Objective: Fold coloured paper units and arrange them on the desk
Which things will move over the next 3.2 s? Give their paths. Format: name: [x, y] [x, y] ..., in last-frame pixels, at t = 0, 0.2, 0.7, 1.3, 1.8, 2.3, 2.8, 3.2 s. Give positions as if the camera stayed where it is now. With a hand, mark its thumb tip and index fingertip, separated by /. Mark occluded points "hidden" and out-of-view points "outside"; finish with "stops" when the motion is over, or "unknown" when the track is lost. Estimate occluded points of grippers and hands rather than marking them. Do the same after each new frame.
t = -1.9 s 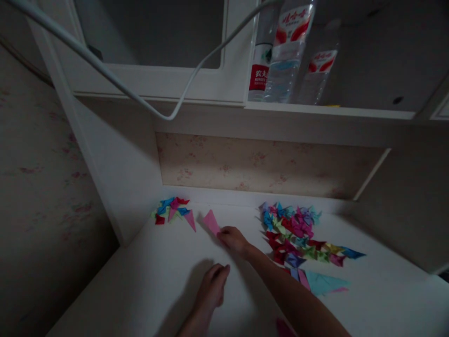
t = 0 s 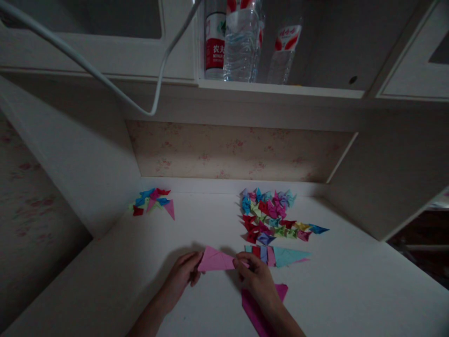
pink folded paper triangle: [216, 260] [218, 257] [219, 256] [219, 258] [221, 259] [288, 249] [288, 256] [291, 256]
left hand: [203, 252]/[203, 266] [202, 253]/[205, 266] [207, 257]/[205, 269] [206, 258]/[205, 269] [208, 259]/[207, 274] [208, 256]/[212, 264] stops
right hand: [236, 259]/[235, 260] [237, 258]/[236, 258] [237, 258]/[235, 257] [236, 259]/[234, 261] [239, 258]/[236, 262] [306, 246]/[306, 254] [303, 251]/[302, 254] [306, 251]/[305, 253]

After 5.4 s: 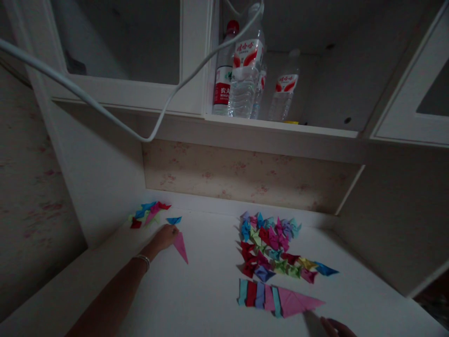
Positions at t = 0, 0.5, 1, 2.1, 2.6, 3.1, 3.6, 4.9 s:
pink folded paper triangle: hidden [179, 250] [179, 260] [199, 276] [218, 276] [219, 273] [220, 275] [243, 257]

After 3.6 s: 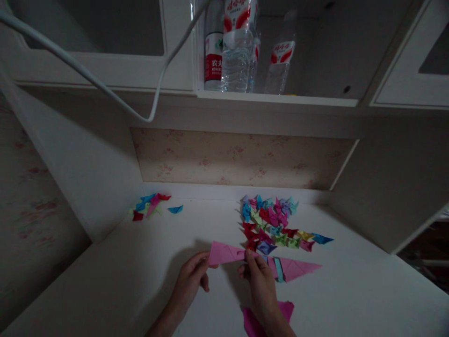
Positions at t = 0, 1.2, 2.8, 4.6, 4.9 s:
pink folded paper triangle: [226, 253] [246, 235] [302, 269] stops
blue folded paper unit: [175, 210] [175, 210] [175, 210] [175, 210] [186, 222]
left hand: [211, 258]/[215, 255] [240, 239]/[240, 234] [283, 244]/[278, 247] [195, 255]/[194, 266] [189, 246]/[191, 254]
right hand: [247, 252]/[243, 259] [219, 283]/[220, 266] unknown

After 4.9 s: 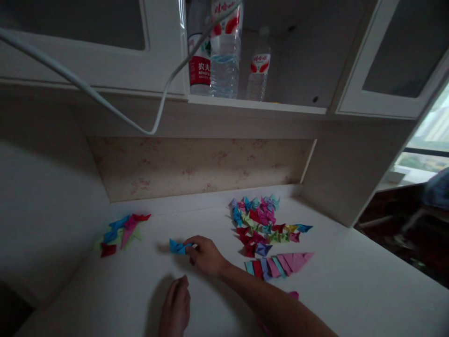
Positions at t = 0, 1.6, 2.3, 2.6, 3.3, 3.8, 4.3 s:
blue folded paper unit: [179, 247] [229, 300] [301, 239] [316, 239] [308, 239] stops
left hand: [187, 277]/[190, 285] [221, 303]/[219, 318] [225, 304]/[226, 311] [224, 302]/[225, 309] [223, 303]/[224, 311] [221, 302]/[223, 311] [213, 295]/[214, 299]
right hand: [189, 250]/[182, 248] [240, 294]/[238, 298] [311, 241]/[306, 241] [327, 238]/[322, 238] [317, 238]/[310, 234] [318, 240]/[314, 237] [207, 285]/[205, 290]

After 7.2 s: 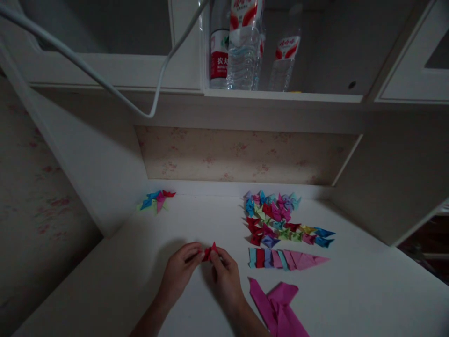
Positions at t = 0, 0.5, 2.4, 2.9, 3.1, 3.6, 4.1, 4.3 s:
red folded paper unit: [209, 253] [211, 251] [291, 245] [286, 243] stops
left hand: [203, 251]/[201, 246] [206, 251]/[208, 250] [284, 240]/[287, 242] [280, 236]/[282, 238] [280, 238]/[281, 238] [265, 224]/[266, 229] [199, 242]/[194, 252] [198, 245]/[190, 255]

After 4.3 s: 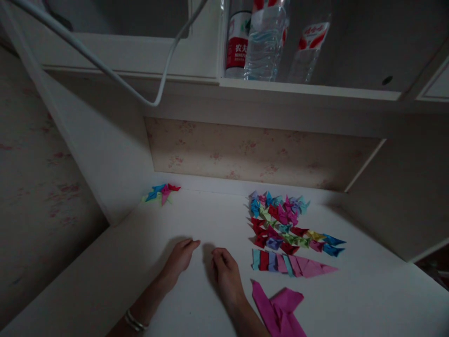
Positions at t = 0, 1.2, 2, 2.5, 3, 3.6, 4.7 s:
magenta folded paper unit: [166, 190] [166, 190] [167, 191] [167, 191] [214, 229] [239, 256] [238, 255]

